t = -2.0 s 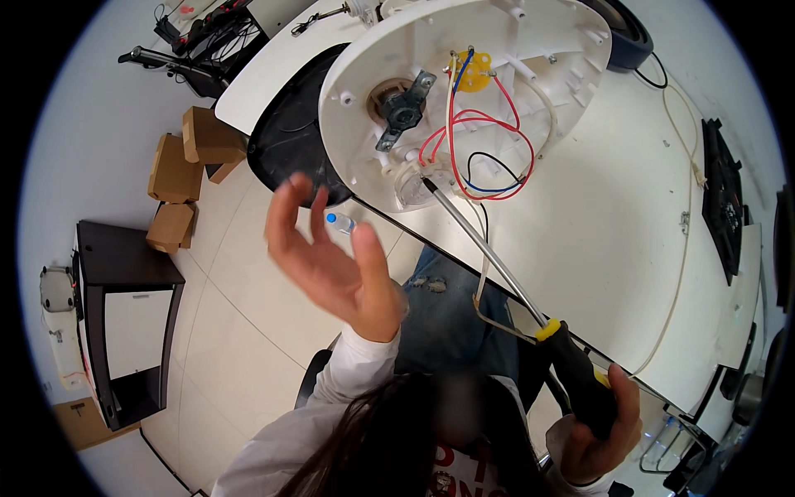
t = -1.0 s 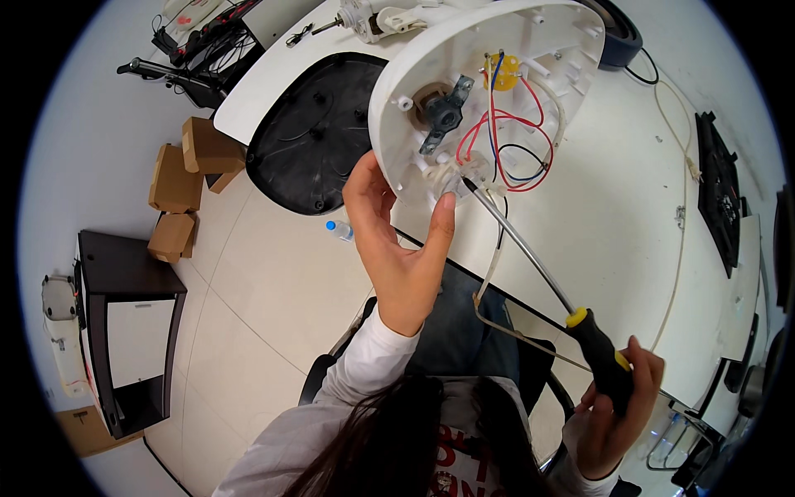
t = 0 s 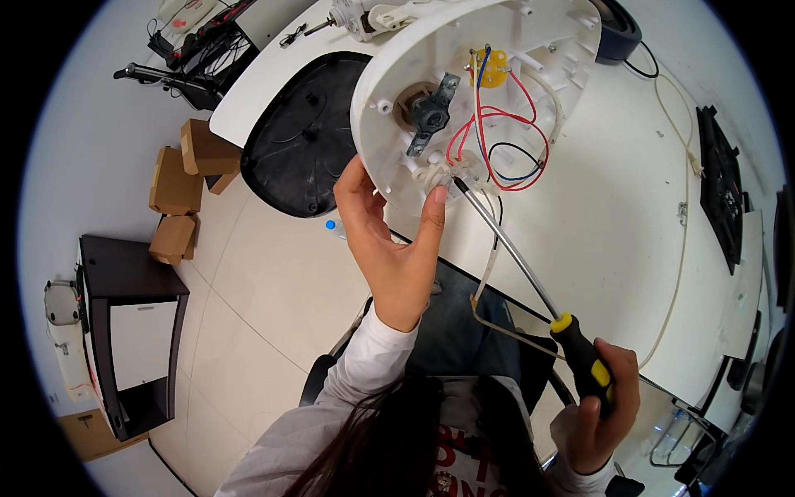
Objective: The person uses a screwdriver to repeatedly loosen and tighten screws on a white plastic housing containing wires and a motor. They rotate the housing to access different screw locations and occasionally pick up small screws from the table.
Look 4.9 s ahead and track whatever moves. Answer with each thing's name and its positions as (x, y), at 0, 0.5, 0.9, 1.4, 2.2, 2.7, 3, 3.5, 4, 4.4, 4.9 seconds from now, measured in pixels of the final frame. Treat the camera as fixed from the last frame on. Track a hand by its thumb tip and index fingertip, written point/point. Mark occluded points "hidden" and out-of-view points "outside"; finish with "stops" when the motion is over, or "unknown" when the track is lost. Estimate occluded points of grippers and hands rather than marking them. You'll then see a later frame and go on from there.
white plastic fan base housing: (468, 98) (466, 98) (463, 97) (463, 97) (463, 97) (463, 97) (463, 97) (463, 97) (463, 97) (449, 96) (445, 97)
black and yellow screwdriver: (554, 314) (549, 320) (557, 320) (544, 329) (541, 334) (534, 333) (533, 332) (525, 336) (520, 335) (523, 336) (538, 326)
left hand: (442, 190)/(373, 150) (442, 193)/(372, 150) (417, 249)/(395, 228) (493, 237)/(510, 257) (500, 251)/(509, 266) (491, 251)/(500, 266) (488, 246)/(503, 262) (477, 249)/(497, 245) (408, 252)/(379, 232) (422, 190)/(360, 146) (430, 186)/(364, 145)
right hand: (597, 394)/(604, 341) (569, 396)/(589, 355) (574, 395)/(593, 364) (531, 428)/(579, 381) (561, 429)/(571, 370) (566, 427)/(575, 363) (542, 439)/(575, 362) (528, 428)/(585, 399) (525, 427)/(567, 412) (534, 439)/(581, 402) (561, 417)/(604, 387)

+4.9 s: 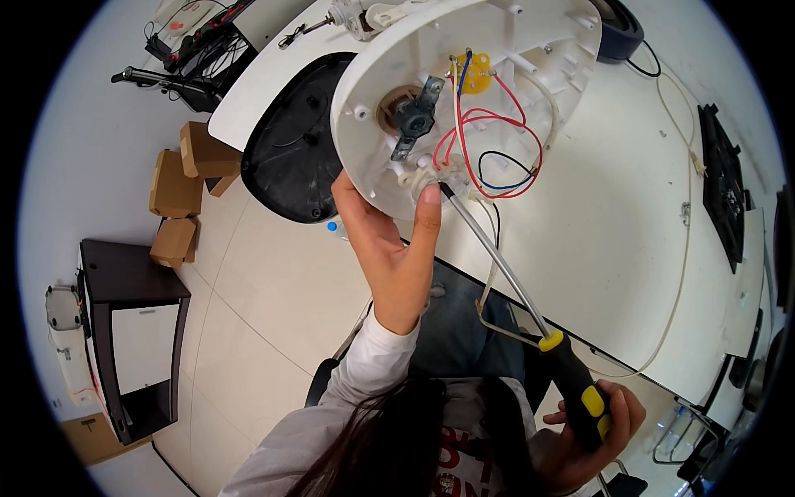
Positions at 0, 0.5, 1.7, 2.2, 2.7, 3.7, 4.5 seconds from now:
white plastic fan base housing: (456, 99) (469, 98) (494, 106) (502, 107) (497, 106) stops
black and yellow screwdriver: (545, 331) (511, 345) (573, 328) (579, 332) (575, 325) (569, 323) (568, 326)
left hand: (439, 190)/(370, 148) (441, 189)/(382, 149) (471, 192)/(423, 151) (475, 197)/(429, 153) (474, 196)/(425, 153) stops
right hand: (567, 420)/(609, 391) (513, 427)/(539, 406) (628, 379)/(595, 349) (635, 371)/(596, 350) (615, 383)/(602, 348) (594, 387)/(593, 341) (597, 387)/(593, 344)

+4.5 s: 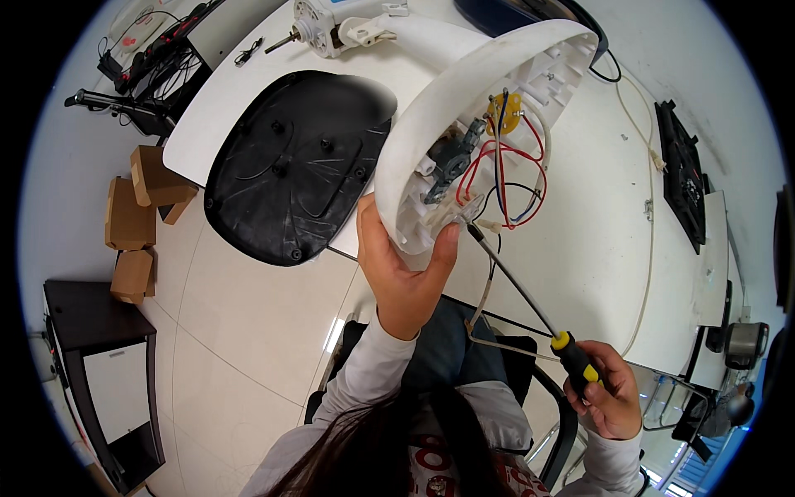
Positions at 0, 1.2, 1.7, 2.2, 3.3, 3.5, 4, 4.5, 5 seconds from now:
white plastic fan base housing: (472, 130) (458, 121) (454, 114) (454, 114) (454, 114) (454, 114) (454, 114) (459, 118) (451, 118)
black and yellow screwdriver: (554, 333) (650, 262) (655, 256) (650, 257) (651, 277) (654, 277) (636, 293) (581, 310) (562, 283)
left hand: (453, 227)/(401, 184) (403, 226)/(349, 200) (622, 293)/(634, 274) (609, 200)/(621, 183) (614, 199)/(628, 181) (615, 200)/(624, 177) (491, 310)/(490, 290) (458, 235)/(463, 199) (460, 226)/(455, 189)
right hand: (590, 383)/(578, 344) (654, 308)/(665, 286) (657, 300)/(669, 279) (651, 301)/(663, 279) (652, 318)/(665, 297) (654, 321)/(668, 300) (643, 341)/(655, 318) (606, 356)/(621, 330) (590, 330)/(602, 302)

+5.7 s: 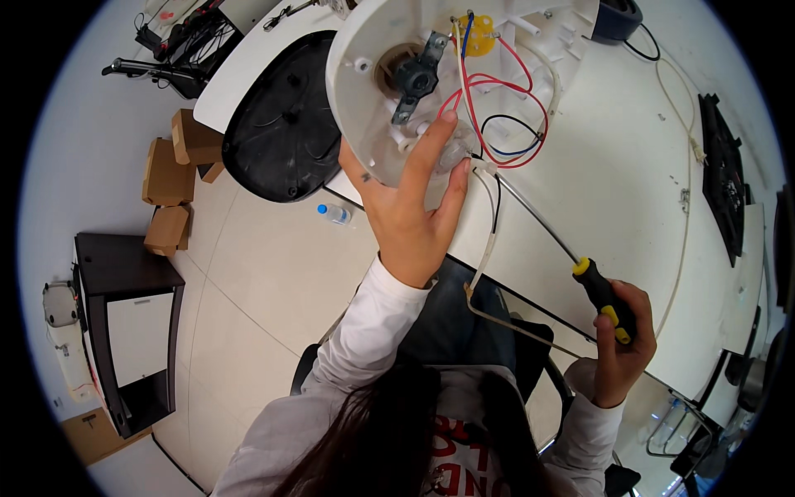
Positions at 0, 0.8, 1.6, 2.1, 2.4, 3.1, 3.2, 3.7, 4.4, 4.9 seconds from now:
black and yellow screwdriver: (576, 261) (578, 275) (574, 283) (590, 278) (579, 278) (576, 284) (573, 286) (573, 282) stops
right hand: (599, 319)/(614, 287) (594, 339)/(617, 309) (611, 345)/(622, 303) (603, 348)/(628, 305) (612, 331)/(606, 299) (601, 334)/(600, 297) (593, 339)/(598, 299) (584, 335)/(597, 298) (604, 316)/(609, 273) (589, 318)/(596, 282)

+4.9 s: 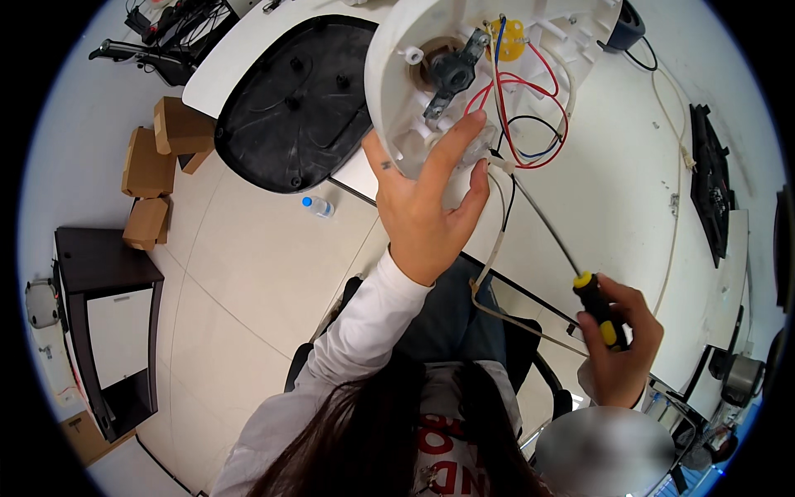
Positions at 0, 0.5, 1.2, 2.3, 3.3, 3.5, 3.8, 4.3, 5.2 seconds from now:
right hand: (592, 313)/(598, 279) (602, 314)/(598, 269) (602, 316)/(597, 269) (595, 333)/(597, 275) (618, 314)/(621, 262) (615, 311)/(621, 261) (599, 321)/(601, 274) (595, 329)/(601, 275) (598, 333)/(601, 281)

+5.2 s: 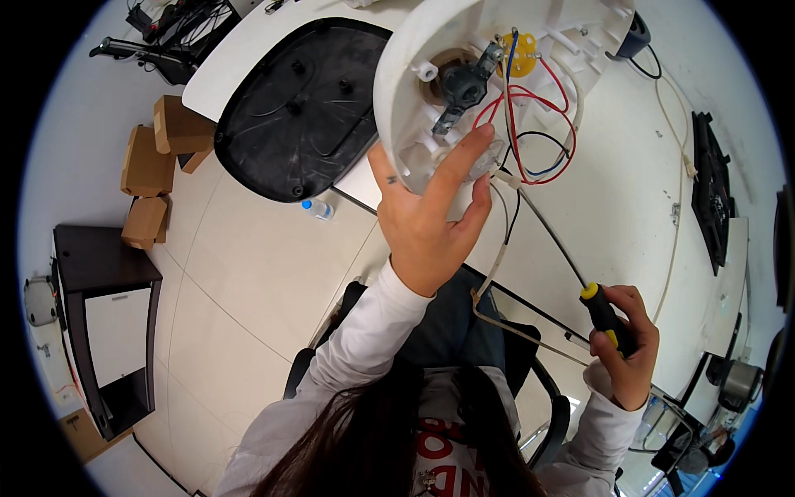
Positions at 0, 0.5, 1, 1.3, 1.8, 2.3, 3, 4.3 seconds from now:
left hand: (476, 181)/(495, 135) (474, 180)/(494, 135) (479, 181)/(483, 136) (477, 182)/(482, 137) (475, 181)/(491, 136) (479, 181)/(479, 135) (479, 181)/(483, 136) (477, 183)/(494, 137)

